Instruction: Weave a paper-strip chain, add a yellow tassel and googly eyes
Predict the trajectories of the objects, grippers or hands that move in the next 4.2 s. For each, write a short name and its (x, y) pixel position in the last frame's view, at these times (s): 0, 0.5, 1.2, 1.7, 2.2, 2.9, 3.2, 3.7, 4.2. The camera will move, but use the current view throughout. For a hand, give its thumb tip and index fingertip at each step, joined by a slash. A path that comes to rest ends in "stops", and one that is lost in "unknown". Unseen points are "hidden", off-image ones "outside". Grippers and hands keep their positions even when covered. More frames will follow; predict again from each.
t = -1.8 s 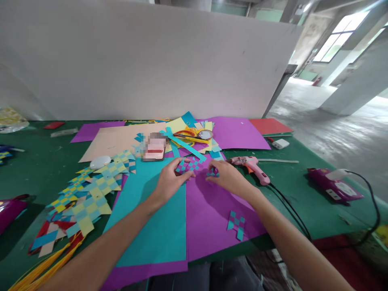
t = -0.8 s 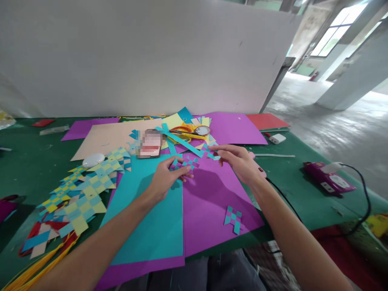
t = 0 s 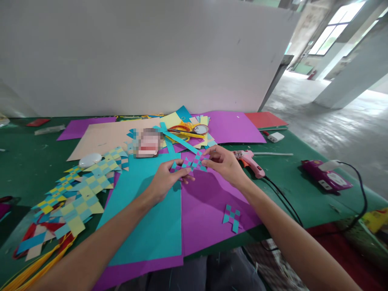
purple and teal woven paper chain: (182, 167) (183, 169) (183, 173) (182, 173) (183, 174) (184, 175) (185, 174) (186, 178) (185, 170)
small purple and teal woven piece: (199, 162) (198, 165) (199, 174) (199, 174) (199, 171) (199, 166) (201, 171) (199, 174) (197, 170)
left hand: (194, 169)/(187, 166) (197, 170)/(188, 169) (199, 177)/(193, 178) (198, 176)/(193, 177) (196, 175)/(191, 179) (195, 171)/(190, 176) (196, 173)/(191, 177) (198, 178)/(192, 184) (192, 169)/(189, 157)
right hand: (201, 162)/(204, 156) (199, 164)/(202, 159) (197, 172)/(200, 173) (195, 173)/(201, 173) (198, 174)/(208, 178) (254, 127)/(252, 148) (237, 137)/(228, 136) (198, 175)/(208, 177) (201, 164)/(208, 174)

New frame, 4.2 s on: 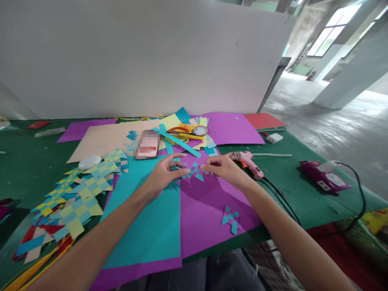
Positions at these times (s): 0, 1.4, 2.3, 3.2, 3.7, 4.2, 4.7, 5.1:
purple and teal woven paper chain: (184, 171) (184, 173) (186, 178) (189, 186) (189, 190) stops
small purple and teal woven piece: (196, 171) (197, 171) (195, 176) (197, 188) stops
pink hot glue gun: (246, 161) (246, 161) (246, 161) (247, 159) (242, 161) (226, 170) stops
left hand: (191, 171)/(188, 158) (190, 172)/(189, 159) (197, 180)/(197, 171) (202, 195)/(201, 184) (202, 196)/(202, 188) stops
right hand: (200, 166)/(207, 175) (205, 170)/(207, 173) (201, 180)/(201, 183) (242, 167)/(256, 168) (245, 171)/(250, 170) (235, 181)/(236, 177) stops

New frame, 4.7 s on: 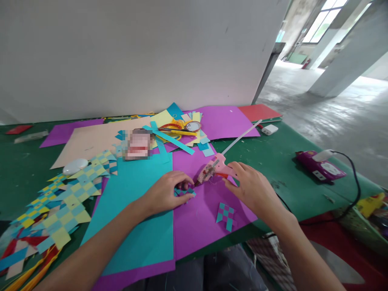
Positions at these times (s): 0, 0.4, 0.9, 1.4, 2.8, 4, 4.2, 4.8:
purple and teal woven paper chain: (181, 190) (181, 190) (182, 190) (182, 190) (181, 190) (181, 192) (180, 193) (173, 200)
pink hot glue gun: (217, 167) (217, 166) (217, 167) (217, 167) (217, 172) (248, 160) stops
left hand: (194, 195)/(193, 187) (194, 195)/(193, 187) (194, 195)/(193, 188) (193, 195)/(192, 187) (193, 195)/(192, 188) (195, 197)/(191, 186) (195, 197)/(186, 191) (194, 197)/(185, 187)
right hand: (228, 177)/(228, 174) (228, 178)/(228, 174) (229, 177)/(227, 173) (228, 178)/(228, 173) (230, 184)/(229, 178) (246, 168)/(254, 169) (244, 169)/(255, 165) (198, 176)/(196, 181)

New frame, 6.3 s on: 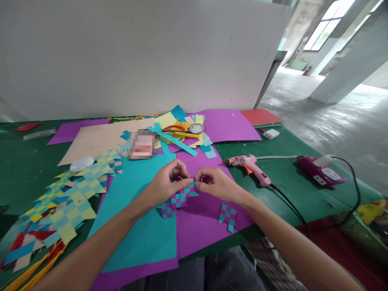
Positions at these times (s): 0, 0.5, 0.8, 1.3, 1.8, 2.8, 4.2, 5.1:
purple and teal woven paper chain: (176, 201) (179, 201) (179, 200) (181, 194) (181, 194) (178, 197) (182, 184) (181, 168)
small purple and teal woven piece: (190, 190) (192, 187) (193, 186) (195, 182) (196, 182) (195, 185) (196, 180) (197, 181)
left hand: (195, 181)/(186, 176) (169, 155)/(162, 157) (175, 159)/(170, 150) (187, 169)/(186, 178) (191, 171)/(190, 181) (194, 181)/(187, 189) (196, 185)/(188, 190) (187, 171)/(181, 158)
right hand: (197, 186)/(197, 186) (195, 186)/(202, 186) (195, 184)/(205, 185) (197, 181)/(207, 183) (197, 181)/(206, 182) (199, 171)/(202, 179) (206, 163)/(205, 171) (197, 178)/(207, 183)

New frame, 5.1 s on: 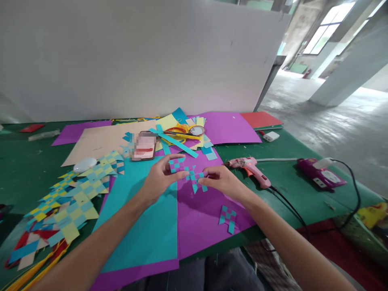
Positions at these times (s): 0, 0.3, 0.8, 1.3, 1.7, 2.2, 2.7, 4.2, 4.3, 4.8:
small purple and teal woven piece: (198, 182) (197, 183) (194, 188) (190, 186) (187, 182) stops
pink hot glue gun: (250, 167) (250, 167) (250, 167) (250, 167) (249, 165) (233, 164) (208, 165) (209, 166) (208, 169) (210, 165)
left hand: (188, 172)/(183, 159) (194, 179)/(191, 177) (193, 181)/(188, 182) (190, 178)/(178, 186) (187, 175)/(179, 169) (187, 176)/(177, 158) stops
right hand: (198, 179)/(208, 185) (197, 180)/(209, 186) (198, 175)/(201, 183) (228, 152)/(220, 152) (243, 168)/(254, 164) (236, 174)/(241, 169) (216, 175)/(217, 166) (218, 175)/(215, 169) stops

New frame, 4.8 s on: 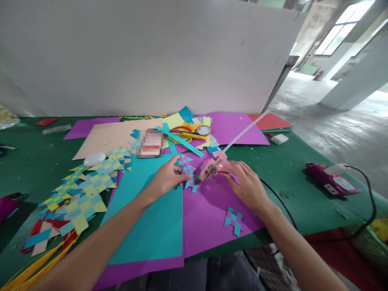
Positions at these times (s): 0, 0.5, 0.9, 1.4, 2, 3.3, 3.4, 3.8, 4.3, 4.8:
purple and teal woven paper chain: (186, 166) (186, 166) (186, 166) (187, 166) (185, 162) (189, 161) (187, 161) (184, 160) (178, 158) (175, 157)
small purple and teal woven piece: (192, 184) (192, 183) (192, 183) (192, 184) (194, 179) (195, 180) (193, 180) (191, 178) (189, 169) (188, 168)
small purple and teal woven piece: (233, 221) (233, 221) (233, 221) (233, 221) (233, 221) (218, 158) (215, 158) (213, 159) (212, 164) (206, 168)
pink hot glue gun: (218, 165) (219, 166) (221, 167) (221, 167) (254, 158) (257, 165) stops
left hand: (193, 175)/(182, 156) (193, 176)/(182, 156) (193, 175)/(182, 156) (193, 175)/(182, 156) (192, 170)/(184, 161) (195, 176)/(185, 176) (195, 176)/(182, 176) (193, 173)/(183, 173) (190, 167)/(186, 166) (191, 165)/(185, 166)
right hand: (226, 175)/(223, 168) (228, 175)/(225, 168) (230, 175)/(228, 168) (230, 176)/(228, 168) (250, 164)/(260, 157) (217, 161)/(221, 165) (215, 158)/(222, 168) (215, 162)/(210, 165) (212, 166)/(209, 162) (207, 171)/(210, 163)

